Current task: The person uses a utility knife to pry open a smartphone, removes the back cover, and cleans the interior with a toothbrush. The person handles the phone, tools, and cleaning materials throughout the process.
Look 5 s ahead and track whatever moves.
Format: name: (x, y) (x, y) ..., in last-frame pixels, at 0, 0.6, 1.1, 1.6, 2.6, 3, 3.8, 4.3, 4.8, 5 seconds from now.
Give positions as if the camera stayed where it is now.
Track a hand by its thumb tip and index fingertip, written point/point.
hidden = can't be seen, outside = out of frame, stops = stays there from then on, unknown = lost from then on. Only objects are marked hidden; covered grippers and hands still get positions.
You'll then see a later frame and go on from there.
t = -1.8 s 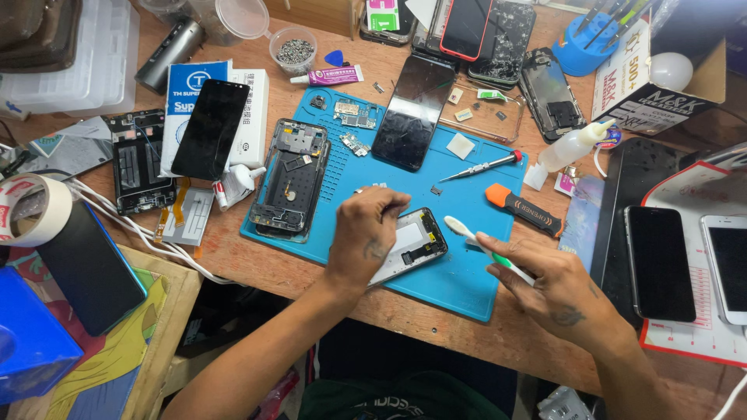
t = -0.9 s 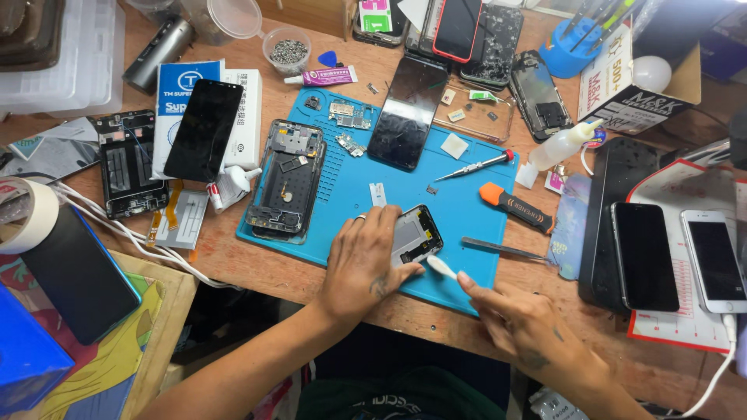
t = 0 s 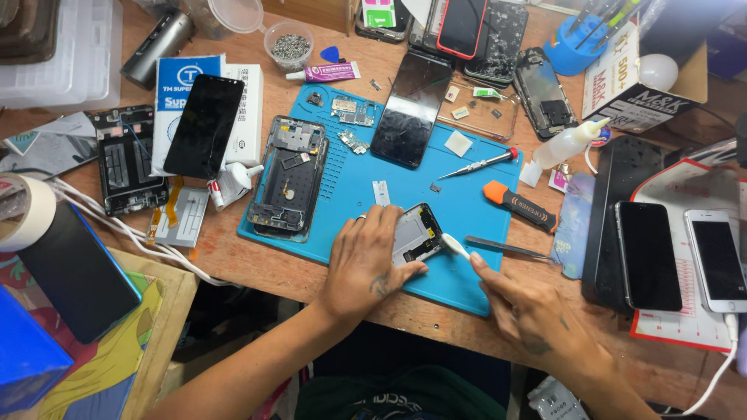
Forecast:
white and green toothbrush: (483, 268) (503, 263) (492, 238) (449, 226) (452, 227) (488, 229) (488, 228) (497, 249) (496, 227) (495, 230)
left hand: (428, 270)/(400, 218) (424, 278)/(409, 213) (402, 296)/(379, 217) (402, 291)/(370, 215) (400, 287)/(367, 214) (400, 286)/(366, 214) (399, 281)/(366, 213) (398, 286)/(371, 225) (436, 235)/(432, 231) (436, 237)/(427, 237)
right hand: (488, 295)/(474, 250) (501, 285)/(495, 247) (507, 251)/(493, 231) (469, 235)/(449, 219) (461, 236)/(448, 228) (496, 239)/(486, 231) (502, 243)/(485, 228) (511, 267)/(497, 250) (502, 243)/(499, 225) (501, 247)/(499, 229)

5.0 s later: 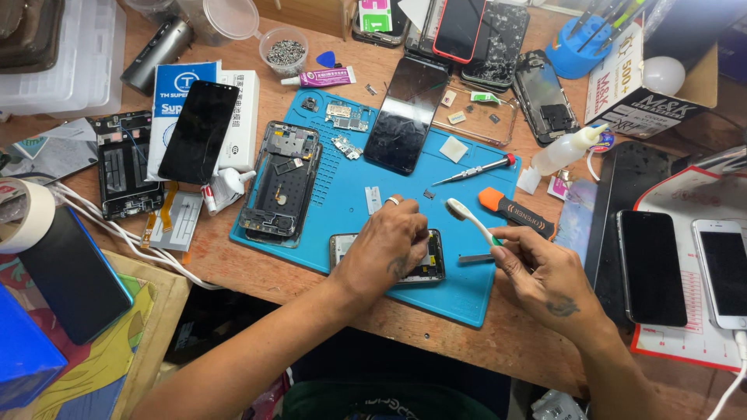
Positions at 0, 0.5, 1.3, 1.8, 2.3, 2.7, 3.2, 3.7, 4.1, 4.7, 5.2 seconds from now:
white and green toothbrush: (489, 237) (499, 232) (438, 229) (453, 226) (425, 228) (412, 231) (431, 230) (461, 225) (473, 233) (484, 227) (432, 246)
opened phone frame with silver inner plate: (386, 258) (386, 258) (385, 256) (385, 255) (384, 256) (383, 258) (386, 254) (386, 256) (386, 256) (381, 262) (383, 234)
left hand: (428, 244)/(418, 244) (388, 229)/(379, 247) (367, 297)/(339, 229) (364, 294)/(337, 230) (366, 294)/(327, 221) (365, 295)/(326, 222) (367, 300)/(336, 229) (366, 297)/(334, 235) (365, 299)/(335, 235) (362, 297)/(339, 227) (382, 237)/(371, 199)
right hand: (495, 255)/(494, 236) (508, 246)/(498, 232) (443, 235)/(432, 225) (466, 234)/(445, 222) (447, 234)/(419, 221) (429, 241)/(406, 228) (447, 238)/(426, 228) (475, 240)/(466, 225) (481, 242)/(468, 231) (489, 246)/(481, 227) (416, 269)/(414, 258)

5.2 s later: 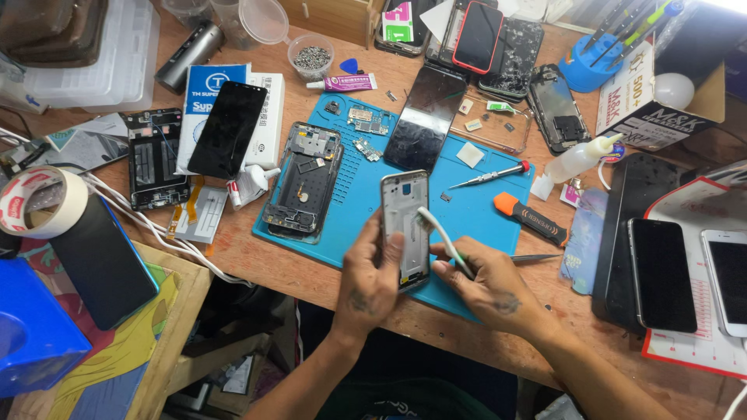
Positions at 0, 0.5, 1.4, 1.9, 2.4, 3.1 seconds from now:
white and green toothbrush: (449, 245) (492, 242) (492, 238) (505, 233) (513, 241) (520, 234)
left hand: (406, 232)/(395, 196) (398, 232)/(394, 214) (398, 235)/(394, 210) (398, 235)/(394, 209) (396, 233)/(394, 209) (389, 223)/(390, 217)
right hand: (435, 267)/(431, 256) (491, 241)/(482, 236) (481, 237)/(511, 240) (499, 232)/(527, 232) (510, 243)/(521, 236) (554, 196)/(577, 192)

